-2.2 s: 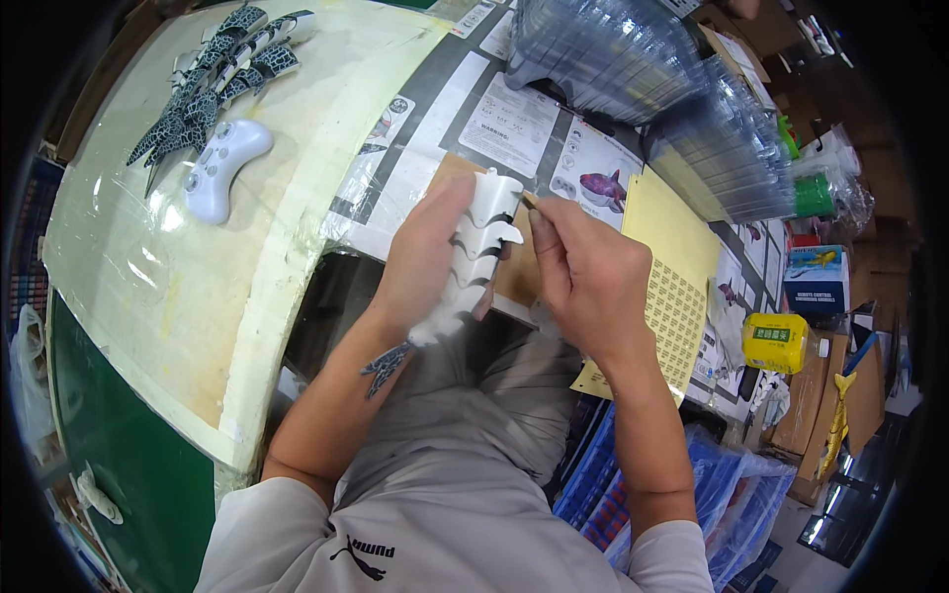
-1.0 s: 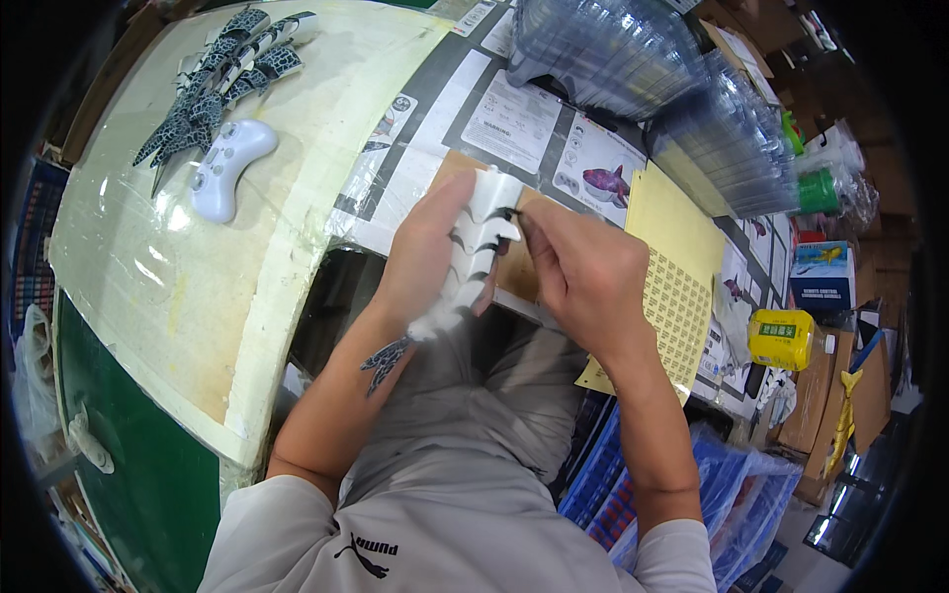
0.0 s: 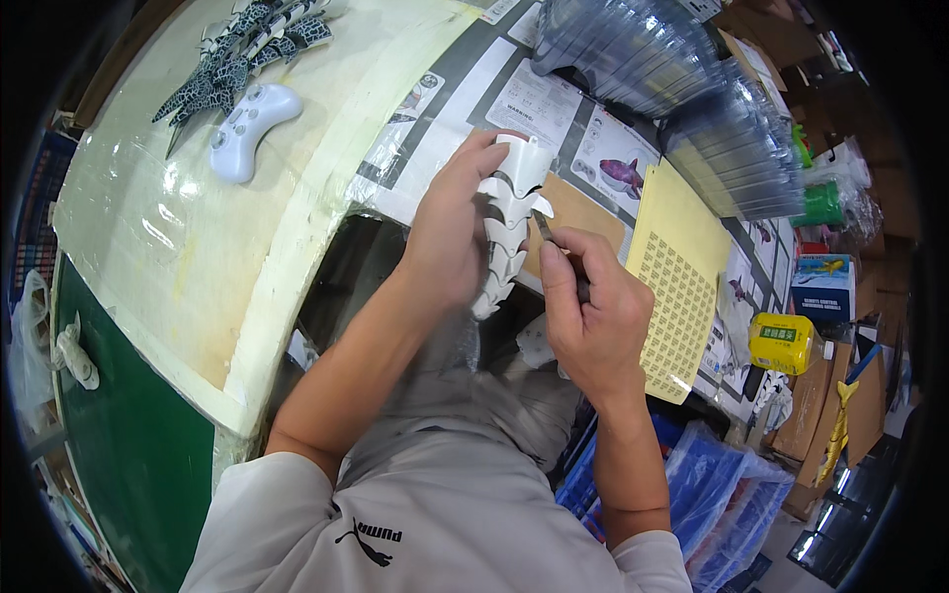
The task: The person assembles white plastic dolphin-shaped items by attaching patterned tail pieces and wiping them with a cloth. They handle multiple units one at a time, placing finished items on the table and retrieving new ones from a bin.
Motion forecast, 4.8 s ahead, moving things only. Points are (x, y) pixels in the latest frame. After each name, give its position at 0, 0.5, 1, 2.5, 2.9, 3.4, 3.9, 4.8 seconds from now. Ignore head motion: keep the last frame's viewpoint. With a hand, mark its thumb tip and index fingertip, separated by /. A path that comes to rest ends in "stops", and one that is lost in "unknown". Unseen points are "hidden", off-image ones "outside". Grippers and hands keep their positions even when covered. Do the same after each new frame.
white segmented toy tail with patterned fin: (507, 233) (508, 231) (500, 236) (496, 220) stops
red craft knife: (565, 261) (547, 277) (504, 269) hidden hidden hidden hidden hidden
small white-grey wiping cloth: (535, 342) (528, 360) hidden hidden hidden hidden hidden hidden
left hand: (493, 144)/(525, 141) (506, 140)/(531, 152) (520, 143)/(541, 155) (518, 146)/(540, 150) (516, 145)/(540, 149) (518, 145)/(540, 146) (517, 146)/(536, 142) (518, 150)/(542, 149)
right hand: (552, 253)/(554, 241) (530, 274)/(532, 258) (527, 280)/(523, 261) (521, 253)/(519, 232) (528, 249)/(526, 230) (533, 242)/(531, 221) (545, 224)/(532, 211) (546, 221)/(532, 205)

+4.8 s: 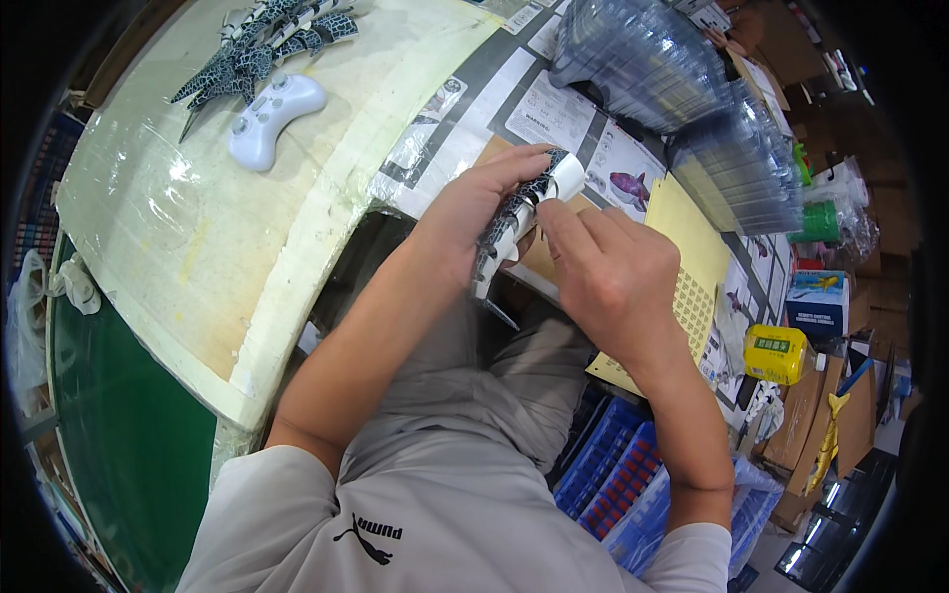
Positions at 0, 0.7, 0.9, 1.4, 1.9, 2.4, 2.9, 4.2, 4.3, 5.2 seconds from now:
white segmented toy tail with patterned fin: (510, 219) (510, 219) (508, 217) (522, 160) (541, 271) (499, 258) (500, 268) stops
red craft knife: hidden hidden hidden (561, 276) (572, 275) (569, 276) (525, 262) (543, 246) (531, 265) hidden
small white-grey wiping cloth: hidden hidden hidden (519, 369) (588, 349) hidden hidden hidden hidden hidden
left hand: (537, 158)/(559, 158) (535, 157)/(557, 157) (531, 155)/(555, 161) (508, 151)/(445, 91) (493, 252)/(501, 221) (488, 221)/(513, 231) (496, 236)/(514, 242) stops
right hand: (562, 227)/(551, 211) (555, 253)/(549, 232) (553, 250)/(539, 229) (584, 253)/(565, 243) (579, 240)/(559, 237) (568, 276)/(564, 265) (541, 276)/(541, 266) (546, 278)/(555, 279) (543, 280)/(554, 283) (542, 286)/(544, 277)

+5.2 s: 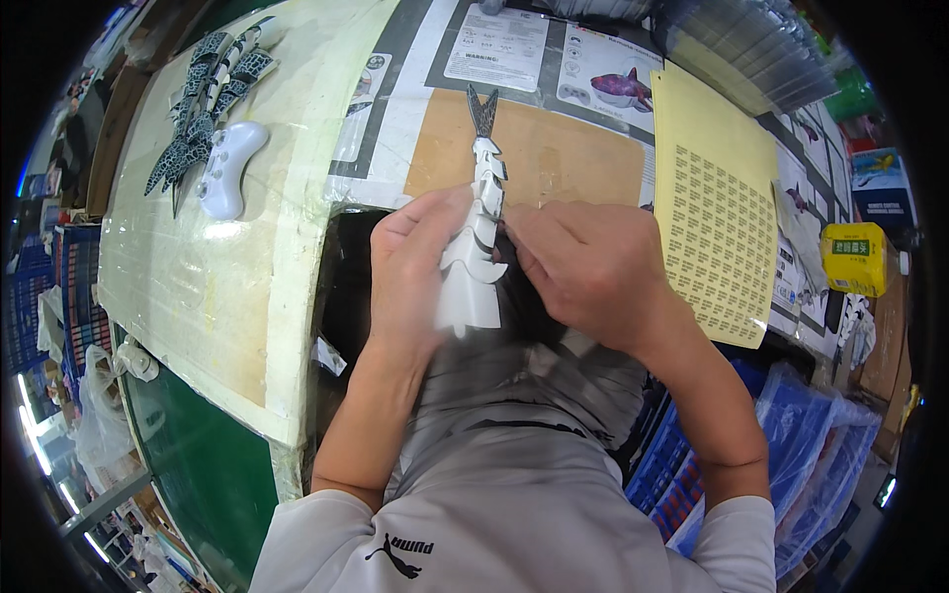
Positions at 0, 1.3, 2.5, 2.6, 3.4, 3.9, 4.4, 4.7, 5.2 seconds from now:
white segmented toy tail with patterned fin: (479, 230) (487, 230) (488, 231) (485, 229) (474, 264) (450, 256) (519, 298) (507, 290) (496, 288)
red craft knife: hidden hidden hidden hidden (526, 205) (536, 217) (567, 252) (554, 223) (526, 220)
small white-grey wiping cloth: hidden hidden hidden hidden (548, 306) (559, 312) (598, 333) (592, 338) hidden
white toy dolphin body with fins: (136, 359) (136, 359) (136, 359) (136, 359) (140, 335) (141, 293) (155, 306) stops
left hand: (455, 192)/(486, 193) (461, 199)/(492, 197) (463, 200)/(496, 201) (460, 203)/(492, 201) (145, 330)/(134, 330) (161, 286)/(129, 277) (526, 287)/(537, 247) (510, 269)/(515, 224) (501, 281)/(499, 228)
right hand: (531, 231)/(526, 220) (537, 248)/(532, 232) (536, 253)/(525, 236) (531, 250)/(526, 232) (533, 170)/(509, 163) (530, 170)/(506, 174) (558, 214)/(532, 208) (565, 241)/(556, 230) (536, 245)/(544, 244)

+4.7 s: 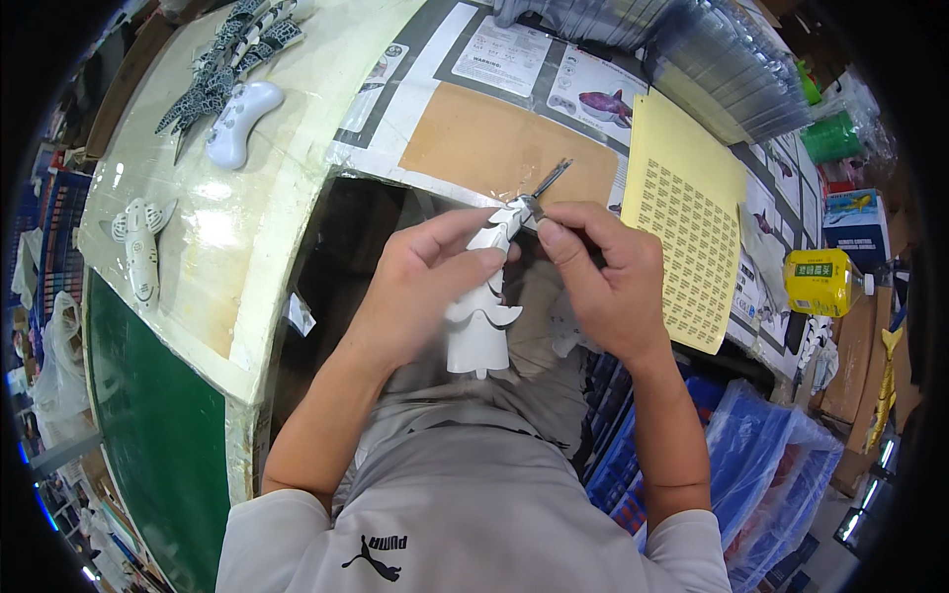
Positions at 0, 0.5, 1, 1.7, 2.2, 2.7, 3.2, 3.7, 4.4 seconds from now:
white segmented toy tail with patterned fin: (488, 277) (477, 275) (480, 275) (472, 280) (466, 283) (455, 287) (463, 295) (471, 302) (472, 303)
red craft knife: (540, 218) (515, 213) (513, 214) (511, 214) (490, 259) (493, 257) (496, 254) (518, 245) hidden
left hand: (493, 257)/(502, 219) (484, 267)/(487, 221) (485, 272)/(484, 222) (450, 235)/(489, 217) (448, 234)/(487, 223) (442, 237)/(480, 235) (451, 243)/(490, 238) (475, 264)/(495, 235) (476, 264)/(495, 241)
right hand: (548, 234)/(540, 225) (521, 236)/(528, 236) (518, 238)/(527, 245) (526, 234)/(528, 221) (509, 281)/(507, 278) (510, 289)/(500, 275) (512, 272)/(509, 257) (525, 263)/(528, 249) (518, 267)/(515, 265)

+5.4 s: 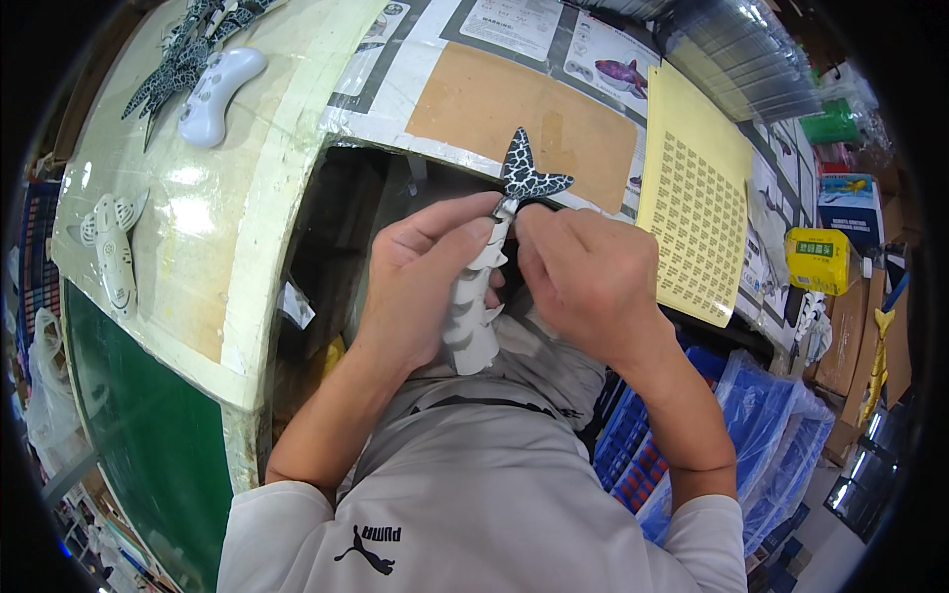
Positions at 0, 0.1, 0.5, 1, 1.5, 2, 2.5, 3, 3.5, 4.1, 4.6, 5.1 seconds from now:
white segmented toy tail with patterned fin: (480, 270) (481, 266) (482, 264) (481, 262) (435, 285) (422, 343) (512, 371) (587, 349) (631, 107) hidden (725, 115) (766, 146)
red craft knife: hidden hidden hidden (520, 204) (633, 110) (630, 85) stops
small white-grey wiping cloth: hidden hidden hidden hidden (644, 199) (649, 144) (516, 259) (507, 308) (613, 258) (801, 131) (737, 63) (598, 23)
left hand: (486, 225)/(503, 202) (486, 227)/(499, 203) (486, 230)/(495, 203) (480, 221)/(498, 197) (424, 198)/(459, 197) (404, 259)/(457, 254) (487, 222)/(535, 233) (439, 137)/(554, 136) outside (341, 44)/outside (576, 19)/(621, 60) (621, 84)/(621, 82)
right hand: (532, 231)/(533, 226) (536, 229)/(536, 224) (533, 232)/(529, 226) (533, 227)/(543, 229) (629, 91)/(624, 100) (664, 17)/(639, 21) (502, 119)/(523, 140) (547, 230)/(623, 155) (623, 194)/(599, 144) (833, 63)/(780, 18) outside (641, 8)/(626, 14)

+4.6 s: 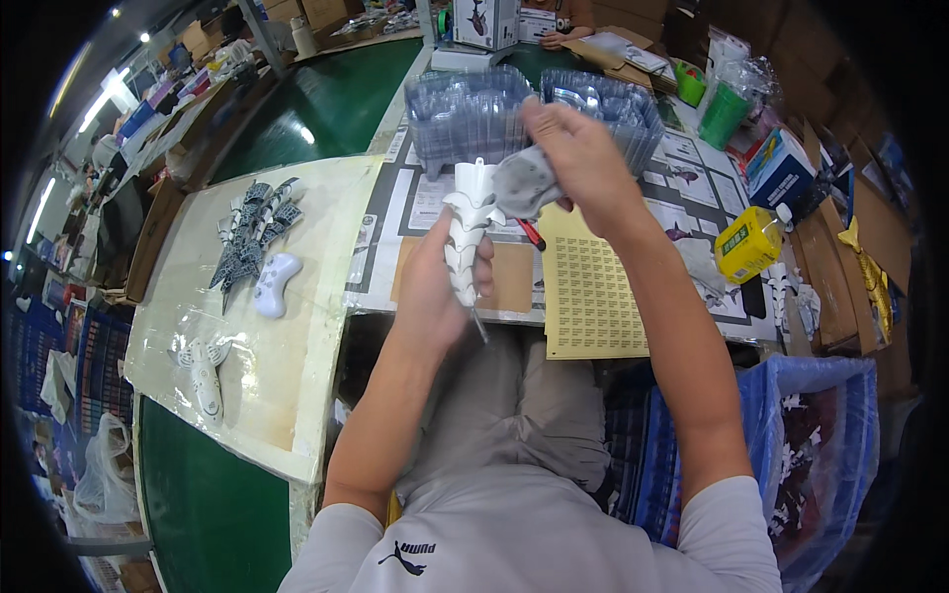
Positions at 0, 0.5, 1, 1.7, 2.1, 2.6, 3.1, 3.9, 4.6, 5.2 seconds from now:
white segmented toy tail with patterned fin: (467, 245) (511, 228) (455, 251) (459, 215) (331, 190) (230, 211) (236, 196) (231, 217) stops
small white-grey wiping cloth: (526, 181) (463, 201) (473, 234) (511, 225) (496, 218) (539, 330) (569, 390) hidden hidden (806, 354)
left hand: (444, 211)/(475, 221) (476, 237)/(490, 229) (425, 219)/(464, 215) (421, 208)/(478, 227) (293, 198)/(343, 168) (203, 210)/(241, 195) (229, 189)/(240, 205) (500, 281)/(493, 270) (467, 367)/(455, 368) (621, 328)/(626, 342)
right hand: (508, 120)/(508, 140) (478, 179)/(482, 181) (471, 211)/(469, 208) (474, 120)/(463, 163) (495, 132)/(468, 151) (546, 259)/(518, 273) (582, 369)/(565, 356) (824, 419)/(818, 430) (724, 461)/(730, 456) (819, 375)/(827, 333)

